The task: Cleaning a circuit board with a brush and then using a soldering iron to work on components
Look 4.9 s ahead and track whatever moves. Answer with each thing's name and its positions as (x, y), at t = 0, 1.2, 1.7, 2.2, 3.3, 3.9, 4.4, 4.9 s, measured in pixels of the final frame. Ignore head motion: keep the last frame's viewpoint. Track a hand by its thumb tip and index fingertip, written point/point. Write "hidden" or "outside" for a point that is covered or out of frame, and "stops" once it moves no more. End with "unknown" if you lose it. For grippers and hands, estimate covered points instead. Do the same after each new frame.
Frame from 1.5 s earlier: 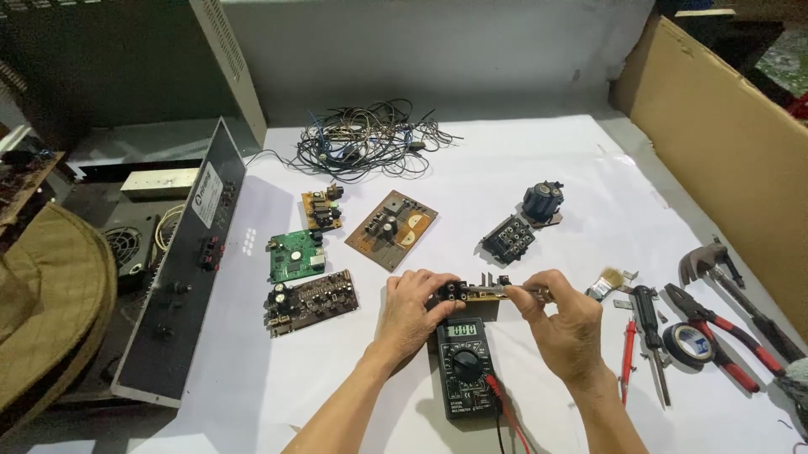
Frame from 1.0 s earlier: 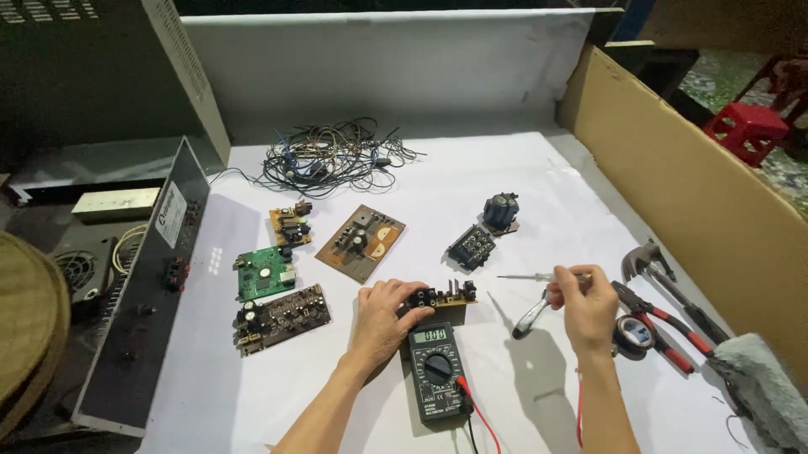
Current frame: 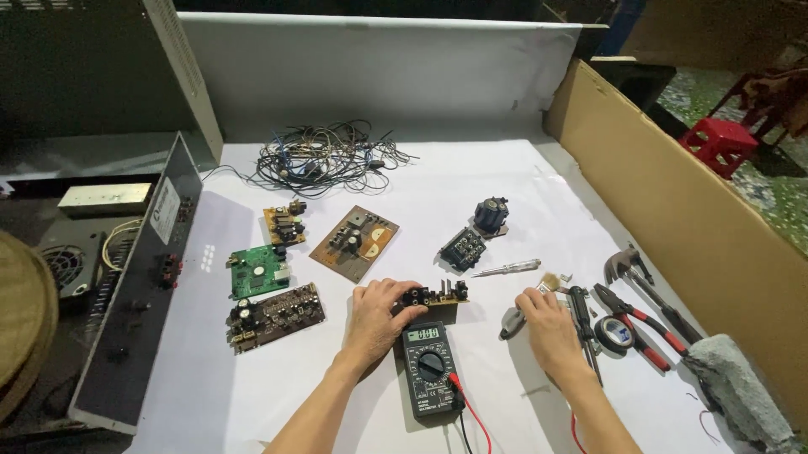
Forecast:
black-handled paintbrush: (530, 306) (462, 278) (467, 280) (461, 296) (474, 283) (500, 272) (499, 270) (472, 280)
right hand: (536, 316)/(521, 312) (467, 309)/(459, 309) (473, 307)/(466, 309) (457, 319)/(450, 320) (474, 308)/(466, 308) (502, 293)/(498, 294) (505, 288)/(499, 291) (476, 302)/(468, 302)

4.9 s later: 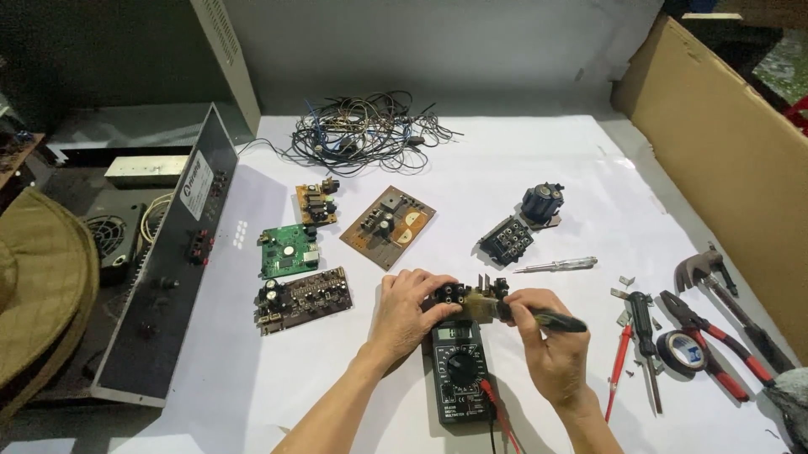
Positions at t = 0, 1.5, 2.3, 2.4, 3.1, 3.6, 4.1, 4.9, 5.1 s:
black-handled paintbrush: (524, 314) (561, 314) (558, 304) (558, 313) (504, 330) (515, 317) (528, 312) (529, 318) (501, 322)
right hand: (519, 307)/(509, 305) (559, 300)/(551, 305) (551, 294)/(546, 296) (552, 301)/(545, 303) (497, 325)/(490, 325) (512, 312)/(507, 309) (523, 304)/(519, 306) (525, 309)/(518, 309) (496, 320)/(489, 316)

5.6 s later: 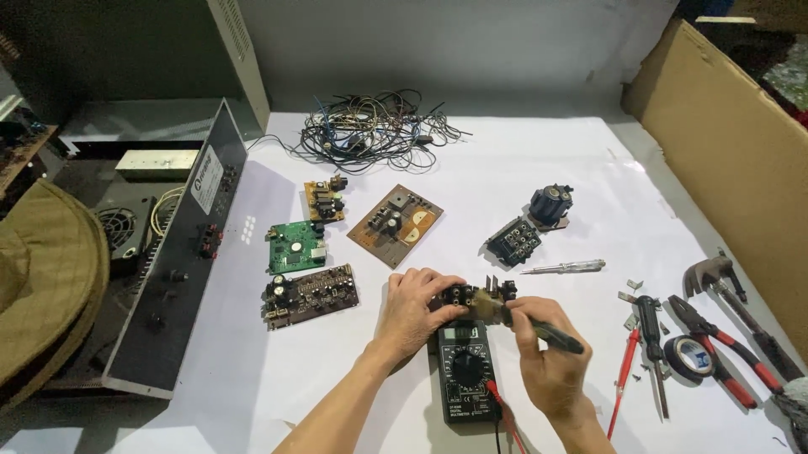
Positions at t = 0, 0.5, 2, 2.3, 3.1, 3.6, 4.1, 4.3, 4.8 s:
black-handled paintbrush: (525, 323) (556, 318) (562, 309) (564, 296) (572, 272) (578, 276) (559, 278) (560, 282) (571, 287)
right hand: (520, 315)/(512, 314) (554, 303)/(545, 306) (558, 298)/(543, 299) (573, 281)/(553, 291) (564, 261)/(556, 271) (555, 271)/(553, 271) (536, 273)/(535, 272) (534, 274)/(532, 274) (548, 276)/(546, 275)

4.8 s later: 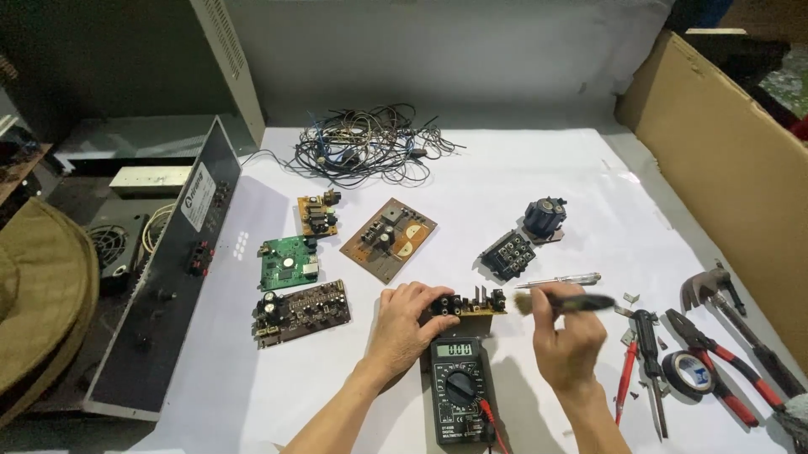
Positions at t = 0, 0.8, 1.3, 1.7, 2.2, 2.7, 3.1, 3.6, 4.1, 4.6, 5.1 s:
black-handled paintbrush: (563, 303) (515, 322) (511, 321) (531, 308) (558, 303) (560, 300) (552, 307) (514, 319) (493, 328) (500, 329) (522, 323)
right hand: (540, 292)/(538, 291) (489, 318)/(485, 312) (491, 314)/(493, 311) (507, 305)/(511, 304) (535, 292)/(535, 295) (535, 291)/(537, 288) (535, 301)/(528, 297) (501, 314)/(499, 310) (482, 325)/(477, 319) (484, 323)/(480, 320) (506, 313)/(506, 313)

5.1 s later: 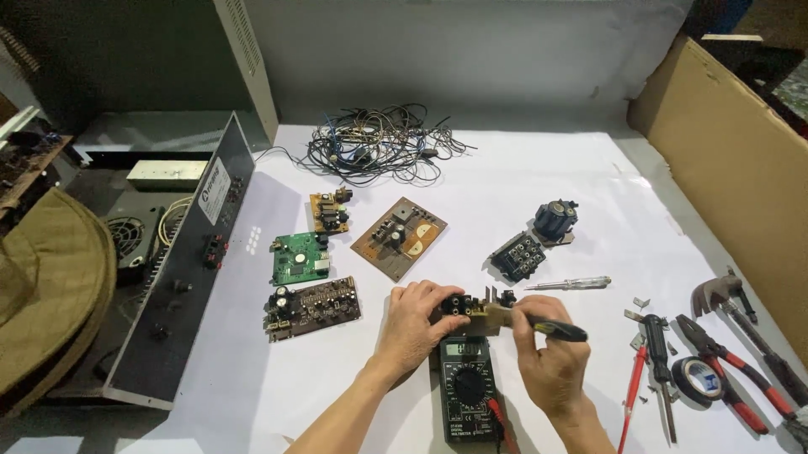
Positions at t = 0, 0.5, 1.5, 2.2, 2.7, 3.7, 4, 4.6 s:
black-handled paintbrush: (533, 323) (540, 316) (513, 326) (508, 332) (520, 327) (538, 317) (566, 311) (572, 307)
right hand: (517, 313)/(517, 313) (528, 307)/(524, 313) (494, 323)/(493, 316) (490, 327)/(490, 322) (505, 318)/(501, 320) (526, 308)/(521, 311) (555, 297)/(551, 303) (557, 294)/(552, 298)

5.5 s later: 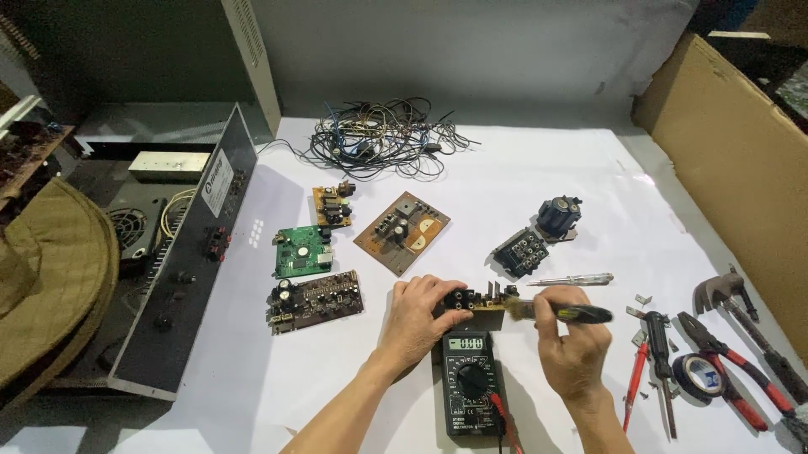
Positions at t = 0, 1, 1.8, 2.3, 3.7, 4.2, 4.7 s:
black-handled paintbrush: (557, 311) (525, 317) (515, 327) (529, 318) (571, 304) (501, 332) (501, 327)
right hand: (541, 298)/(539, 305) (507, 309)/(505, 308) (498, 320)/(498, 313) (517, 309)/(516, 308) (559, 291)/(555, 296) (486, 327)/(481, 320) (487, 322)/(482, 313)

